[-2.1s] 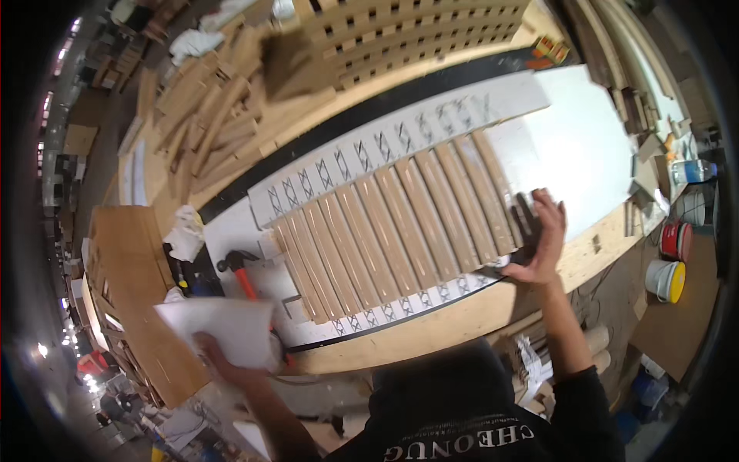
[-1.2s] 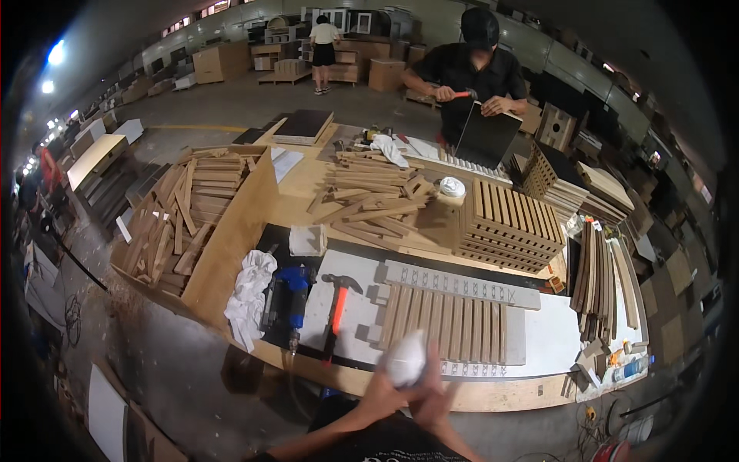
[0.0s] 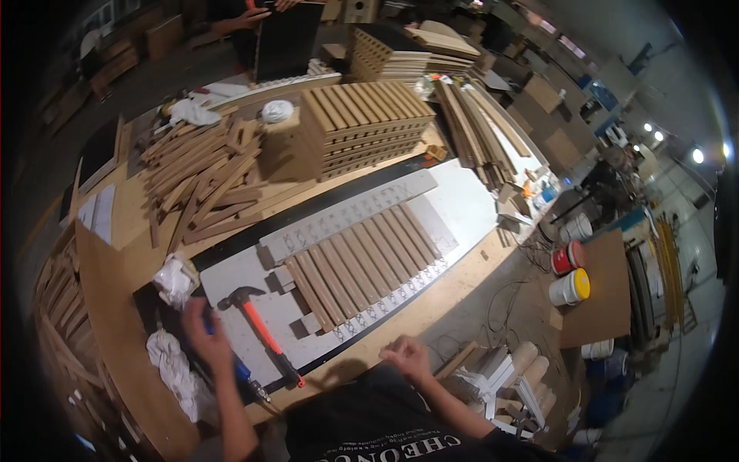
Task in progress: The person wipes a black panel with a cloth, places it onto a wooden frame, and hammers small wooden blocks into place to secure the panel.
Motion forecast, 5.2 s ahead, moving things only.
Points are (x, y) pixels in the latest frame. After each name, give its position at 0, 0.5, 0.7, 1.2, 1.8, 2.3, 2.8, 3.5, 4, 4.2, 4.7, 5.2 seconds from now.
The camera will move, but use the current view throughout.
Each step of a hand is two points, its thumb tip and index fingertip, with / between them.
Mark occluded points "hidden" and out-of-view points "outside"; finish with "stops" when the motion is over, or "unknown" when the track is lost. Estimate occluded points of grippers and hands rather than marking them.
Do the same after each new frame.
left hand: (215, 315)/(198, 301) (329, 341)/(305, 309) (328, 337)/(305, 310) (327, 336)/(305, 308) (325, 335)/(304, 308) (324, 336)/(303, 308) (322, 337)/(301, 309) (318, 328)/(301, 306) (312, 335)/(288, 314) (317, 330)/(301, 305) (324, 335)/(302, 309) (324, 335)/(303, 308)
right hand: (383, 357)/(387, 356) (342, 280)/(336, 263) (354, 317)/(343, 296) (351, 346)/(338, 319) (376, 314)/(369, 291) (380, 316)/(372, 295) (374, 320)/(363, 302) (374, 330)/(369, 310) (371, 337)/(367, 317) (382, 336)/(377, 313) (361, 326)/(351, 309) (361, 328)/(352, 313)

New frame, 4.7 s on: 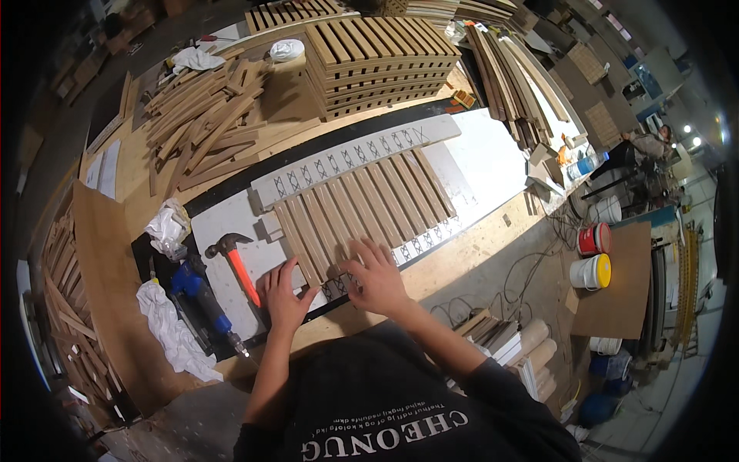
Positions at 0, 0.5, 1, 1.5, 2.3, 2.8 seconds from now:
right hand: (355, 284)/(345, 263) (356, 286)/(346, 269) (327, 289)/(313, 270) (334, 291)/(322, 280) (376, 271)/(369, 248) (394, 264)/(388, 246)

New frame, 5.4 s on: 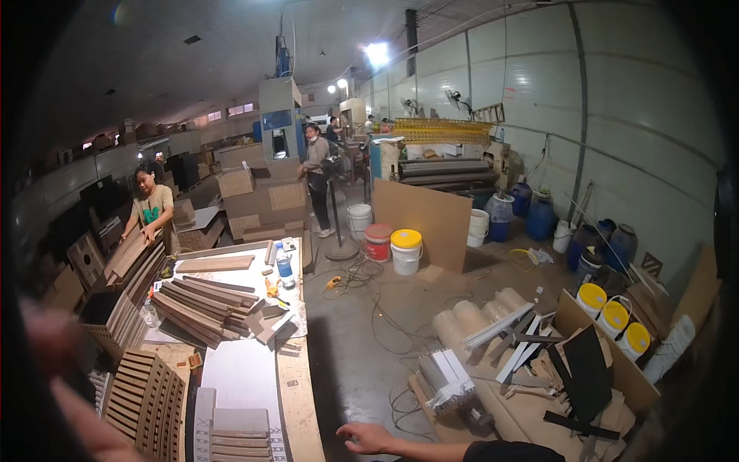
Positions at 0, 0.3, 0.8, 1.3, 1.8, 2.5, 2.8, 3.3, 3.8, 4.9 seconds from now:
left hand: (270, 409)/(143, 293) (331, 399)/(326, 369) (183, 440)/(164, 419) outside outside outside outside outside outside outside
right hand: (346, 443)/(338, 432) (357, 435)/(351, 424) (320, 433)/(308, 423) outside outside outside outside outside outside (280, 451)/(266, 445)

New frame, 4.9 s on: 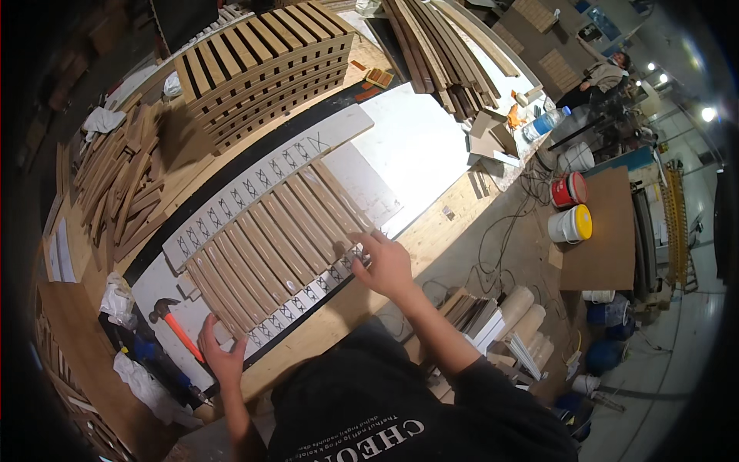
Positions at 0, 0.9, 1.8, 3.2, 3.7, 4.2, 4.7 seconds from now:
right hand: (357, 259)/(353, 239) (355, 277)/(351, 262) (348, 276)/(345, 260) (315, 284)/(306, 272) (320, 289)/(313, 273) (348, 303)/(343, 288) (363, 254)/(359, 240)

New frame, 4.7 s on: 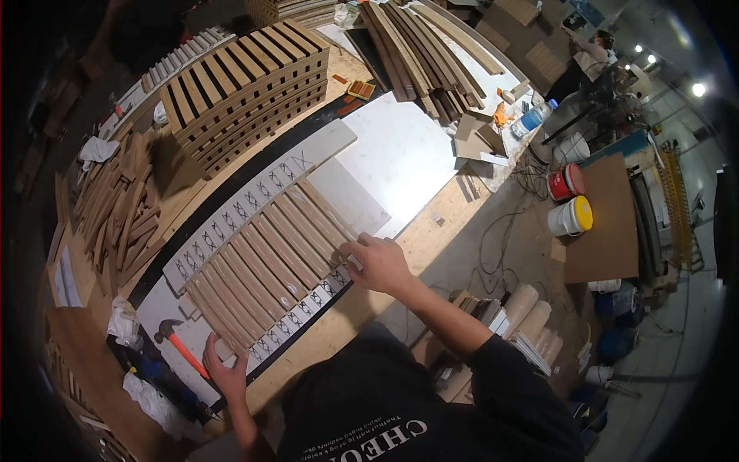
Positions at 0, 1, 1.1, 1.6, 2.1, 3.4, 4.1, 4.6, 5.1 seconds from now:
white wiping cloth: (154, 403) (154, 403) (155, 402) (102, 395) hidden hidden (212, 455) hidden hidden
left hand: (243, 356)/(211, 335) (169, 408)/(149, 413) (176, 408)/(166, 407) (147, 438)/(140, 416) (168, 375)/(170, 336) (358, 401)/(315, 362) outside/(175, 452) (195, 446)/(159, 431) unknown
right hand: (353, 266)/(347, 253) (212, 354)/(191, 358) (194, 360)/(171, 365) (179, 418)/(173, 419) (216, 380)/(213, 369) (366, 406)/(313, 387) (279, 448)/(241, 416) (224, 439)/(236, 444) (237, 400)/(232, 395)

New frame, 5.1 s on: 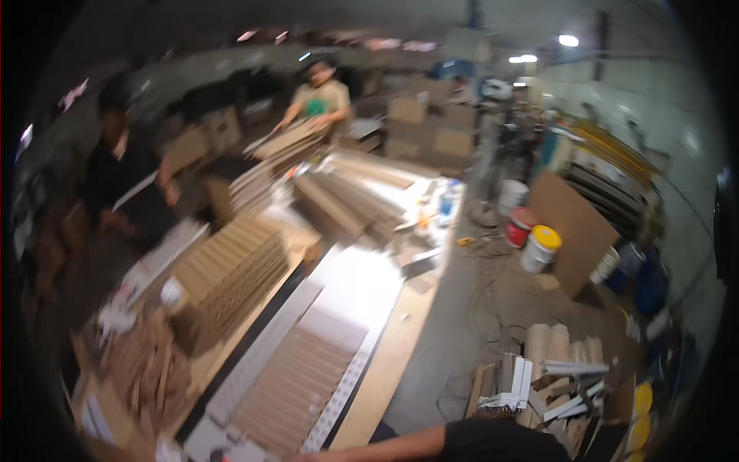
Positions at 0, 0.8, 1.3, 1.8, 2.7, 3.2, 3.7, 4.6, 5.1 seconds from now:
black rectangular panel: (314, 210) (314, 210) (314, 210) (312, 209) (318, 179) (296, 276) outside outside outside
right hand: outside (351, 415)/(357, 411) (354, 258)/(359, 248) (367, 203)/(373, 193) (363, 192)/(363, 182) (356, 274)/(340, 285) (302, 442)/(295, 444) outside outside

